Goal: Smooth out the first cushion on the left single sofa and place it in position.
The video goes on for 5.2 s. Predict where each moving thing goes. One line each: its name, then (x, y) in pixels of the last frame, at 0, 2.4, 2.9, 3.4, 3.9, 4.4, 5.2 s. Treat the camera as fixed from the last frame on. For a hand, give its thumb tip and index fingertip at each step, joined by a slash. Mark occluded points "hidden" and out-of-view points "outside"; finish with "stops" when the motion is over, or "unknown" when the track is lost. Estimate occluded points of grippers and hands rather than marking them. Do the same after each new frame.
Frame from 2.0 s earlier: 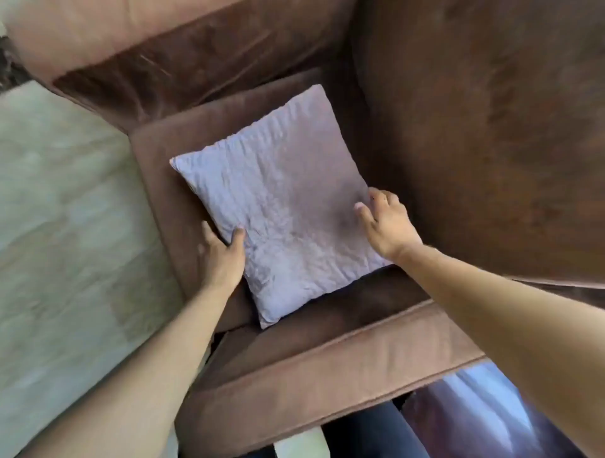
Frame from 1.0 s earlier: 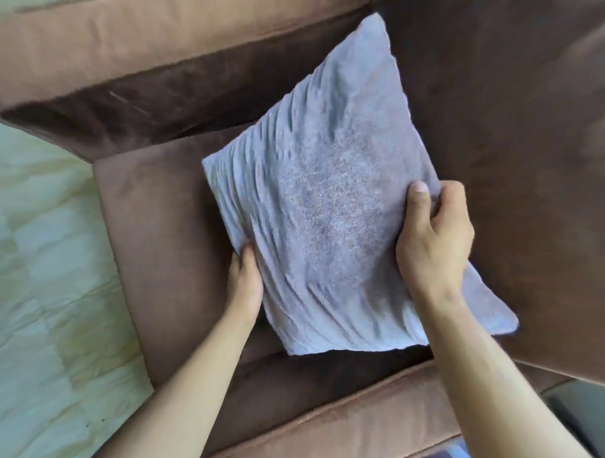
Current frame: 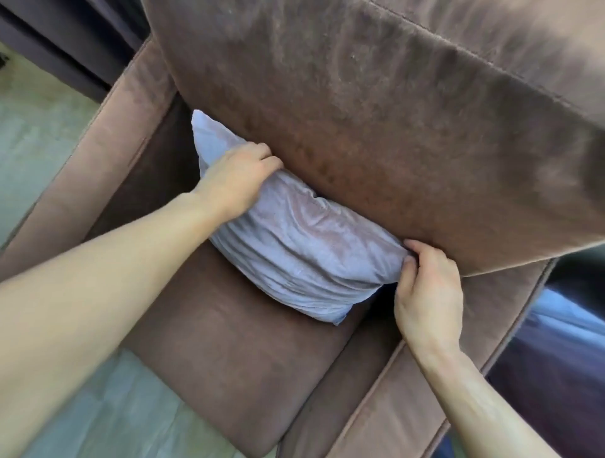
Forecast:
wrinkled lavender-gray velvet cushion: (293, 236) (286, 225) (288, 261) (287, 235) (257, 221) (257, 213) (274, 239)
left hand: (248, 174)/(273, 163) (383, 261)/(379, 225) (223, 314)/(212, 271) (172, 252)/(178, 238) (184, 235)/(198, 217) (204, 230)/(206, 231) (278, 266)/(290, 263)
right hand: (413, 260)/(411, 245) (347, 302)/(356, 298) (351, 311)/(365, 292) (293, 291)/(296, 285) (189, 142)/(205, 123) (196, 94)/(197, 94) (348, 321)/(363, 310)

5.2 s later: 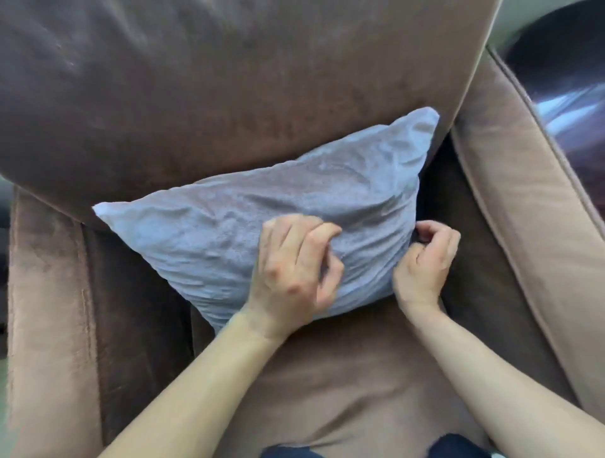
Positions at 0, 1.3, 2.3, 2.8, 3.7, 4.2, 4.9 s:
wrinkled lavender-gray velvet cushion: (293, 222) (296, 243) (282, 239) (281, 239) (291, 235) (284, 218) (284, 218)
left hand: (322, 243)/(329, 226) (139, 206)/(131, 217) (250, 238)/(233, 195) (173, 193)/(157, 169) (105, 199)/(113, 219) (59, 258)/(110, 255) outside/(263, 384)
right hand: (422, 249)/(421, 227) (419, 113)/(420, 131) (289, 222)/(278, 181) (319, 166)/(312, 144) (420, 118)/(412, 137) (463, 160)/(432, 169) (514, 412)/(512, 306)

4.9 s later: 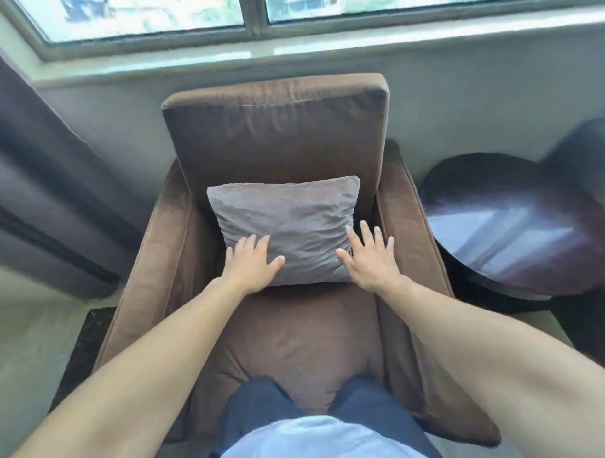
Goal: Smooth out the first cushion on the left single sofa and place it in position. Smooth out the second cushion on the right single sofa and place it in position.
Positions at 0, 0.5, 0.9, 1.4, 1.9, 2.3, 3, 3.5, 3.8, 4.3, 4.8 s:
left hand: (283, 255)/(265, 234) (392, 209)/(352, 166) outside outside outside outside outside outside outside outside outside
right hand: (340, 249)/(352, 226) (466, 199)/(487, 154) outside outside outside outside outside outside outside outside outside

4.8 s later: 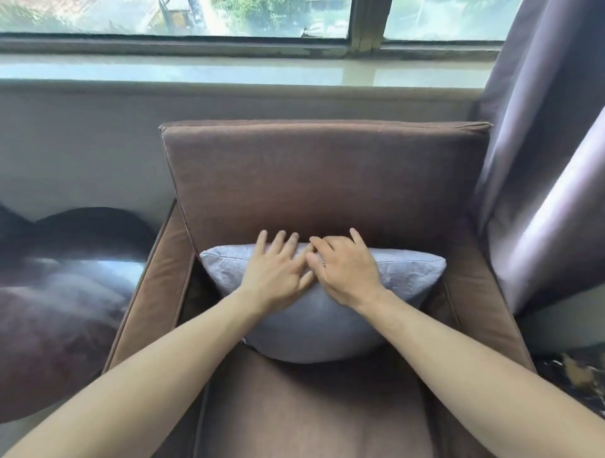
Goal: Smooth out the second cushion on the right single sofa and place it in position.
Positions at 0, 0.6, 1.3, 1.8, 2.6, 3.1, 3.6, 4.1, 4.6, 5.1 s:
smooth lavender-gray satin cushion: (320, 300) (318, 297) (316, 297) (324, 295) (316, 290) (310, 293) (312, 295) (316, 297) (313, 300) (313, 302)
left hand: (311, 269)/(301, 244) (235, 255)/(231, 254) (223, 287)/(240, 285) (255, 351)/(256, 316) (352, 325)/(350, 333) (414, 262)/(391, 253) (400, 245)/(379, 252) (392, 244)/(373, 238) (265, 281)/(256, 248) (289, 288)/(287, 255)
right hand: (320, 253)/(323, 243) (438, 252)/(416, 254) (237, 262)/(251, 242) (224, 256)/(228, 255) (426, 254)/(425, 246) (393, 322)/(387, 315) (396, 339)/(396, 341) (416, 286)/(412, 284) (306, 277)/(305, 251) (354, 264)/(355, 242)

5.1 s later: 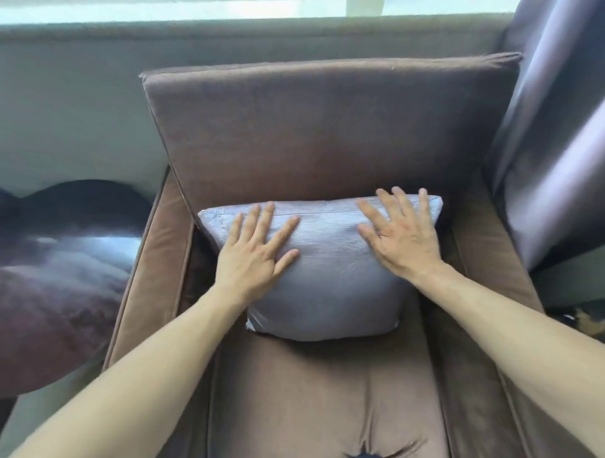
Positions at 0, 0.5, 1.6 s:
left hand: (295, 253)/(291, 218) (216, 209)/(226, 220) (212, 209)/(220, 220)
right hand: (364, 224)/(364, 202) (420, 197)/(407, 210) (297, 231)/(300, 206)

